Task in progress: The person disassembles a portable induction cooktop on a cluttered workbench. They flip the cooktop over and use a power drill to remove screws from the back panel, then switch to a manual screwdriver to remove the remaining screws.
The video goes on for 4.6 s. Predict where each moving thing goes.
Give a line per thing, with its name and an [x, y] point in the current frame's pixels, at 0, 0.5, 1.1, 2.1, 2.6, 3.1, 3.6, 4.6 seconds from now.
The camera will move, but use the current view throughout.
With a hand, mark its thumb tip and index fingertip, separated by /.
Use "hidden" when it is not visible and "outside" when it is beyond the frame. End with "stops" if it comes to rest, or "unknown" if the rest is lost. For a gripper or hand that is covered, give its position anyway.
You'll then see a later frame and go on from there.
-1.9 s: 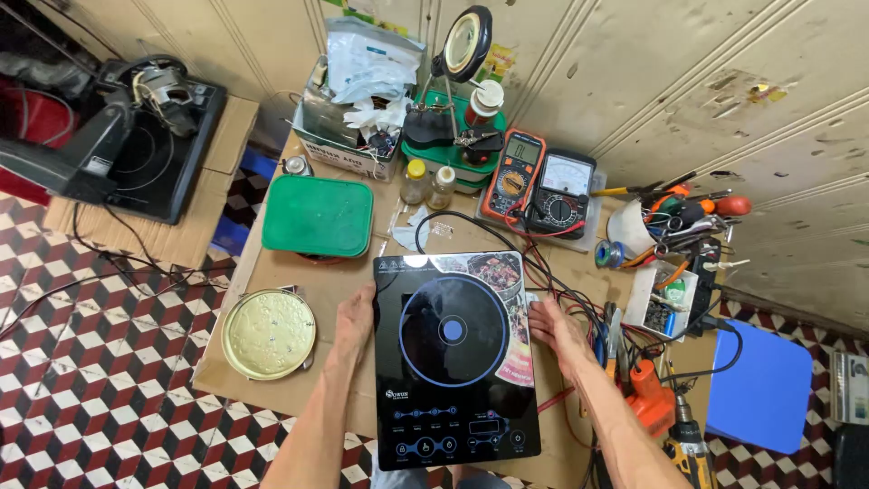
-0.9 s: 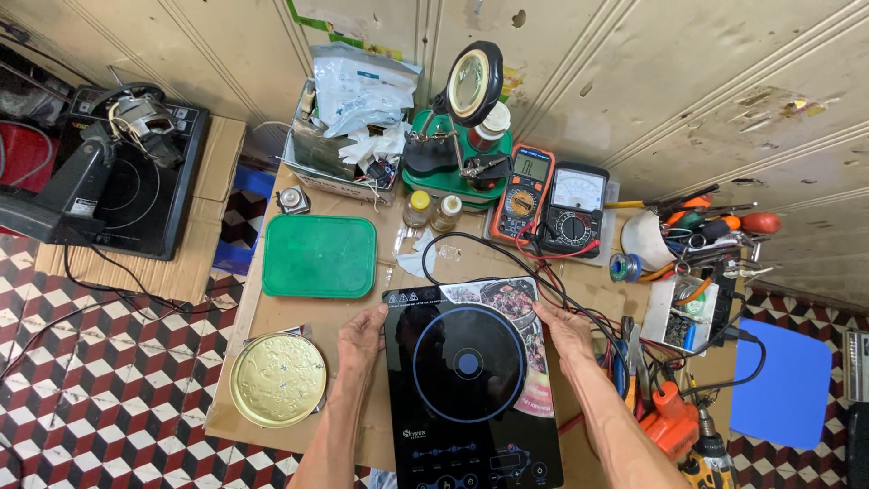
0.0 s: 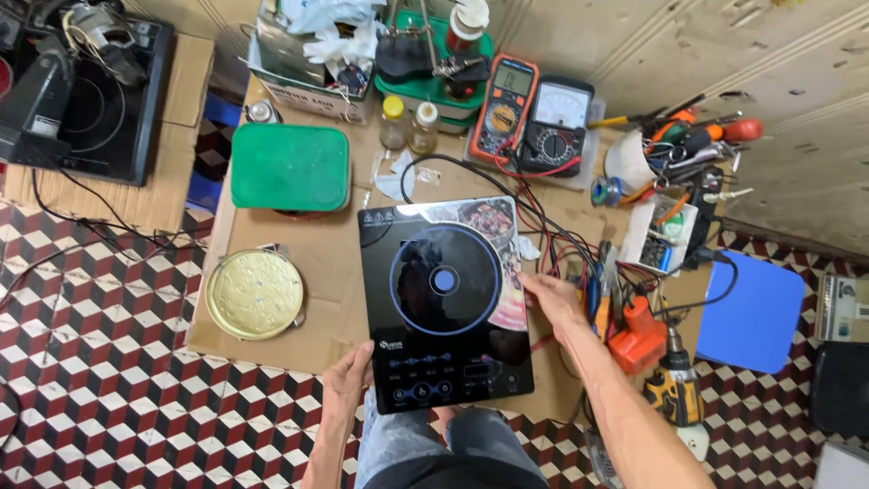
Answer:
black portable induction cooktop: [445, 302] [443, 304] [450, 301] [440, 293] [426, 303] [423, 306] [424, 314] [435, 309]
left hand: [369, 346]/[379, 358] [376, 399]/[377, 389] [381, 395]/[381, 388] [375, 395]/[382, 394] [372, 393]/[396, 393] [375, 403]/[406, 403] [375, 404]/[408, 407] [359, 349]/[359, 339]
right hand: [521, 277]/[521, 291] [531, 381]/[530, 375] [532, 378]/[529, 377] [527, 374]/[522, 374] [480, 234]/[480, 225] [412, 204]/[423, 207] [408, 219]/[418, 220] [508, 311]/[504, 306]

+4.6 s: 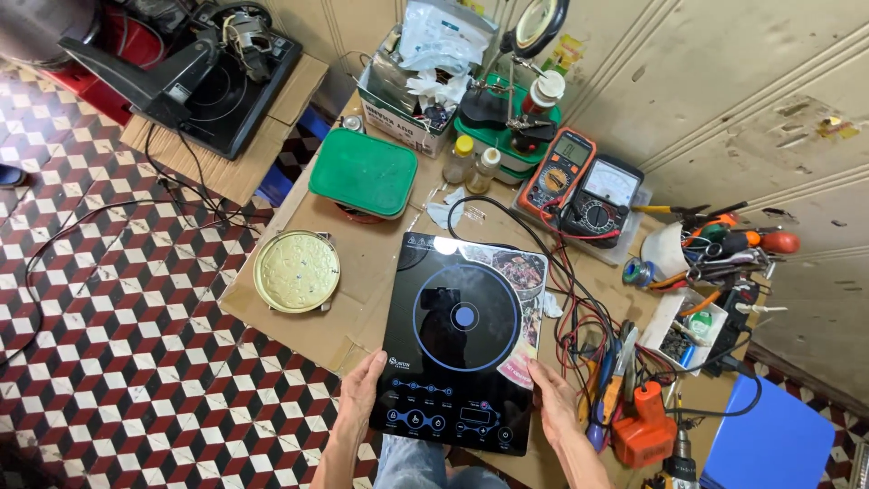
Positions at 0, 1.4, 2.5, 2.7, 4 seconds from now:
black portable induction cooktop: [460, 340] [460, 332] [455, 330] [457, 333] [439, 336]
left hand: [381, 354]/[383, 348] [372, 343]/[388, 353] [441, 408]/[430, 384] [441, 408]/[431, 386] [429, 386]/[407, 364]
right hand: [531, 363]/[527, 359] [537, 356]/[519, 351] [538, 343]/[516, 340] [541, 343]/[519, 338] [525, 350]/[501, 339]

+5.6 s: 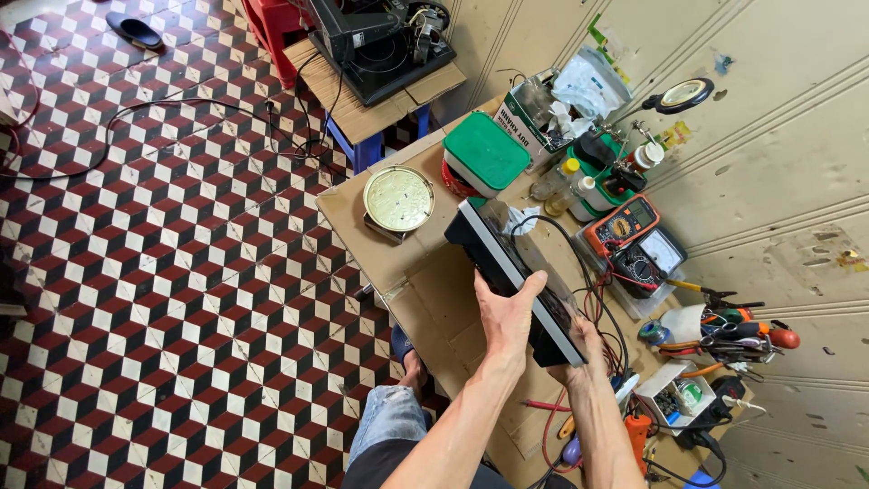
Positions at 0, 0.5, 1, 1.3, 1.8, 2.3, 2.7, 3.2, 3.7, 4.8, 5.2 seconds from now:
black portable induction cooktop: [517, 278] [518, 286] [516, 278] [530, 270] [537, 283] [523, 315] [514, 330] [542, 351] [569, 360] [531, 322] [531, 319]
left hand: [543, 276]/[490, 255] [528, 258]/[459, 252] [503, 264]/[476, 257] [538, 245]/[506, 228] [531, 255]/[507, 240] [479, 337]/[461, 324] [435, 300]/[433, 318] [451, 329]/[458, 350] [488, 368]/[496, 384] [454, 413]/[472, 401] [480, 398]/[463, 361]
right hand: [574, 312]/[551, 303] [577, 325]/[561, 310] [569, 328]/[552, 309] [568, 333]/[543, 318] [577, 342]/[551, 324] [579, 364]/[555, 349] [575, 369]/[554, 365] [602, 387]/[592, 400] [612, 372]/[642, 392] [510, 330]/[563, 322] [477, 317]/[528, 288]

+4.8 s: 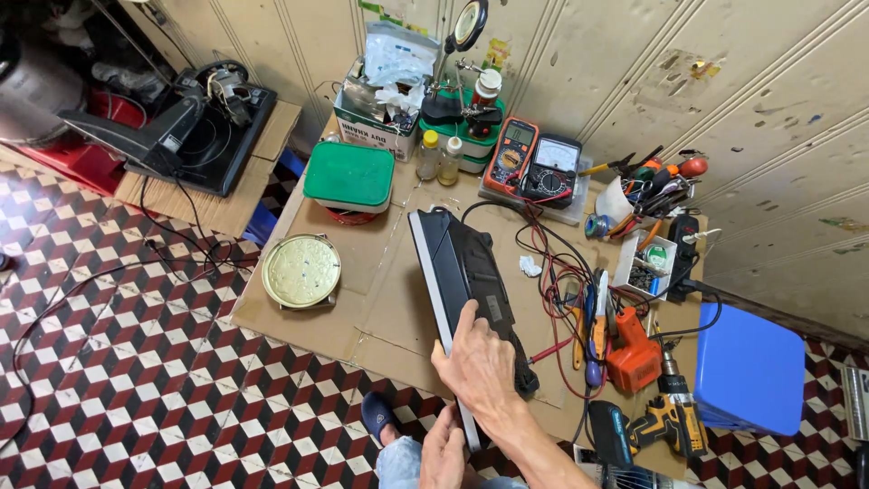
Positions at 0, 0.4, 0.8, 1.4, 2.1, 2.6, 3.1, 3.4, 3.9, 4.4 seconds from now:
black portable induction cooktop: [464, 310] [458, 312] [445, 317] [452, 320] [453, 314] [452, 313] [449, 308] [443, 307] [452, 315] [458, 314]
left hand: [459, 426]/[469, 402] [461, 408]/[433, 382] [433, 399]/[415, 382] [440, 385]/[417, 388] [438, 370]/[408, 366] [434, 368]/[403, 362] [433, 375]/[396, 364] [426, 379]/[402, 359] [436, 377]/[420, 371] [438, 372]/[416, 362]
right hand: [440, 342]/[477, 303] [411, 346]/[433, 293] [399, 354]/[407, 299] [518, 412]/[546, 390] [597, 369]/[604, 370] [586, 364]/[597, 369] [409, 328]/[413, 329] [371, 346]/[377, 348] [584, 386]/[583, 384] [560, 364]/[556, 368]

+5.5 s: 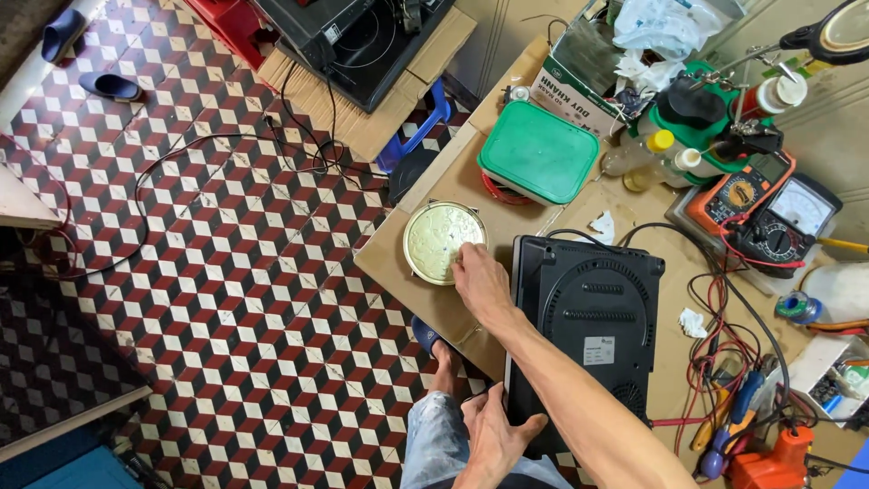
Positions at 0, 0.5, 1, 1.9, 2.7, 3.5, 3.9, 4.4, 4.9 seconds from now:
left hand: [544, 423]/[501, 388] [539, 423]/[499, 386] [536, 417]/[515, 388] [552, 422]/[534, 396] [547, 420]/[529, 398] [545, 421]/[526, 394] [546, 418]/[527, 391] [553, 422]/[532, 394] [545, 421]/[530, 398]
right hand: [455, 266]/[464, 259] [453, 261]/[458, 256] [602, 360]/[597, 355] outside [679, 473]/[677, 469] [643, 481]/[647, 477] [644, 479]/[650, 478] [599, 483]/[597, 476] [560, 472]/[559, 466]

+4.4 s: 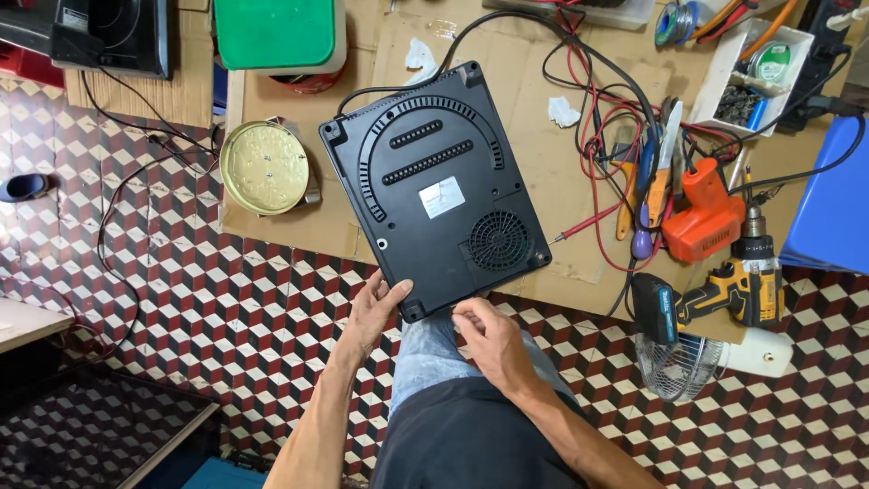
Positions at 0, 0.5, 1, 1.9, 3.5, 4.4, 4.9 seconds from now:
yellow and black cordless drill: [741, 287] [741, 287] [741, 287] [741, 287] [796, 389] [478, 366] [460, 365]
right hand: [456, 318]/[456, 311] [419, 325]/[419, 320] [417, 322]/[421, 320] [520, 303]/[513, 291] [721, 442]/[725, 407] [472, 405]/[474, 367] [455, 406]/[467, 364]

